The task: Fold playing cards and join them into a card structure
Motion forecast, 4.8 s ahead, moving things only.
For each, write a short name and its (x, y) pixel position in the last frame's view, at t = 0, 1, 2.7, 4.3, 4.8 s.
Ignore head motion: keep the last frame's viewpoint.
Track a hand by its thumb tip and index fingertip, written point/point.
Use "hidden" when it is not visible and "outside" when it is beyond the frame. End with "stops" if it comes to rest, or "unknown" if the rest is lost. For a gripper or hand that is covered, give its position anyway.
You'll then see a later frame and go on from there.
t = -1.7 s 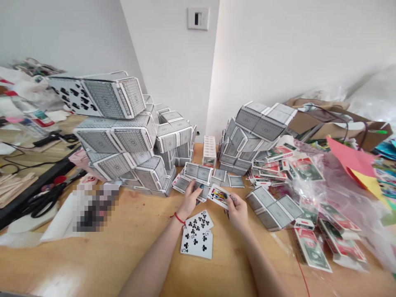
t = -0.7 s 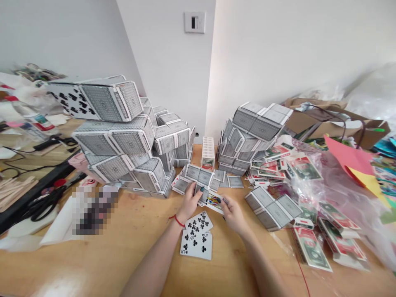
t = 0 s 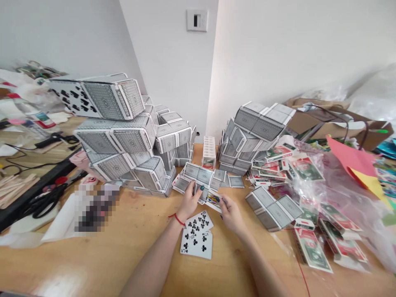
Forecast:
clubs face card: (213, 200) (216, 199) (187, 210) stops
right hand: (219, 199)/(213, 199) (222, 204)/(217, 201) (199, 219)/(194, 222) (193, 214)/(189, 215) (195, 208)/(193, 212)

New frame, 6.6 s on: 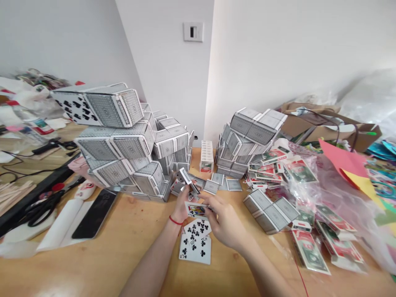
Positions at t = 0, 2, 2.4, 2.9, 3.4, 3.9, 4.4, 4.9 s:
small folded card assembly: (188, 181) hidden (201, 180) (199, 184) (200, 186) (187, 179) (189, 182) (189, 182)
clubs face card: (196, 210) (191, 213) (195, 209) (197, 207) (203, 208) (211, 199) (207, 193) (208, 192)
right hand: (209, 210)/(200, 206) (200, 214)/(199, 219) (205, 209)/(204, 215) (207, 209)/(205, 212) (209, 207)/(208, 211) (221, 202)/(218, 202) (219, 200)/(213, 201) (225, 206)/(216, 201)

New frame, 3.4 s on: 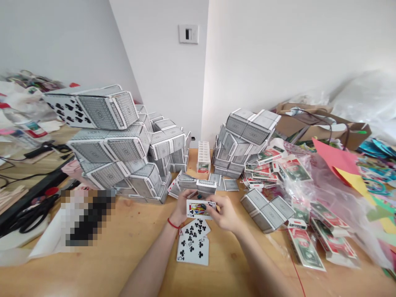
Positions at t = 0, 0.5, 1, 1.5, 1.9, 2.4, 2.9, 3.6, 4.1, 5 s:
small folded card assembly: (197, 186) (184, 181) (186, 183) (186, 184) (192, 186) (197, 184) (196, 181) (197, 184) (203, 184) (205, 185)
clubs face card: (200, 209) (208, 200) (204, 194) (205, 193) (202, 195) (205, 195) (202, 193) (203, 196) (204, 198) hidden
left hand: (196, 191)/(195, 194) (190, 189)/(190, 185) (190, 190)/(189, 186) (191, 190)/(190, 186) (196, 192)/(195, 190) (198, 192)/(196, 188) (195, 191)/(195, 188) (201, 195)/(197, 186) (204, 199)/(202, 186) (206, 203)/(207, 194)
right hand: (206, 207)/(205, 212) (218, 202)/(214, 203) (215, 200)/(209, 202) (221, 206)/(213, 202) (219, 205)/(212, 201) (217, 199)/(213, 199) (216, 196)/(212, 203) (213, 194)/(213, 201) (209, 201)/(212, 202) (210, 194)/(212, 205)

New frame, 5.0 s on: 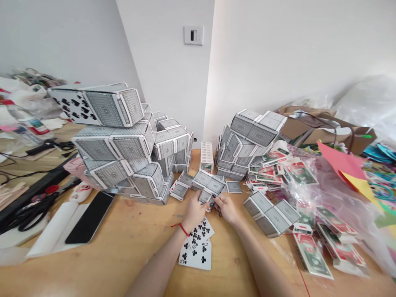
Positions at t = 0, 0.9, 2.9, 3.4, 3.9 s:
small folded card assembly: (208, 186) (207, 183) hidden (201, 201) hidden
ten of clubs card: (201, 230) (201, 229) (220, 209) (220, 212) (218, 215)
left hand: (209, 204)/(210, 195) (202, 195)/(198, 184) unknown
right hand: (213, 196)/(215, 207) (203, 232)/(204, 221) (222, 207)/(218, 205) (221, 210)/(219, 211) (219, 211)/(217, 219)

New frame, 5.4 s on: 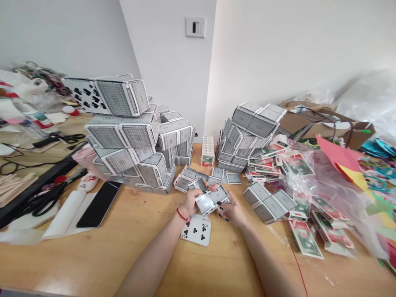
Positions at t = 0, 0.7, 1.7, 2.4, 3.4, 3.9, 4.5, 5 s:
small folded card assembly: (210, 200) (213, 201) (210, 206) (210, 206) (209, 207) (209, 207) (210, 208) (212, 211)
ten of clubs card: (223, 206) (227, 192) (224, 193) (224, 193) (220, 194) (223, 194) (217, 196) (214, 195)
right hand: (219, 203)/(221, 197) (228, 190)/(227, 192) (227, 192)/(226, 195) (225, 193)/(226, 198) (223, 195)/(225, 206) (224, 193)/(225, 199) (218, 192)/(221, 199) (218, 189)/(219, 196)

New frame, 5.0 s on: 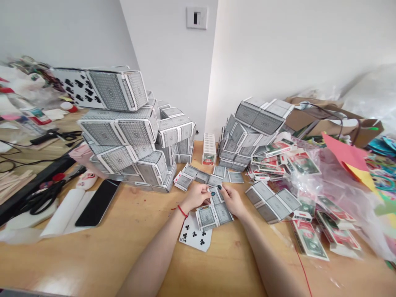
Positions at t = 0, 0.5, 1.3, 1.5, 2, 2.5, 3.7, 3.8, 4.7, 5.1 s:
small folded card assembly: (213, 210) (214, 209) (213, 181) (213, 178) (212, 178) (213, 174) (218, 175) stops
five of clubs card: (195, 233) (195, 233) (195, 231) (198, 224) (207, 203) (211, 195) (217, 193) stops
left hand: (215, 195)/(214, 195) (214, 195)/(215, 192) (203, 179)/(198, 172) (200, 179)/(195, 173) (198, 178)/(196, 169) (198, 177)/(197, 170) (204, 180)/(203, 170) stops
right hand: (220, 188)/(220, 195) (219, 191)/(221, 199) (200, 237)/(201, 215) (200, 230)/(205, 219) (211, 204)/(213, 213) (216, 198)/(214, 204) (224, 192)/(222, 199) (224, 192)/(220, 195) (218, 195)/(223, 210) (221, 194)/(221, 207)

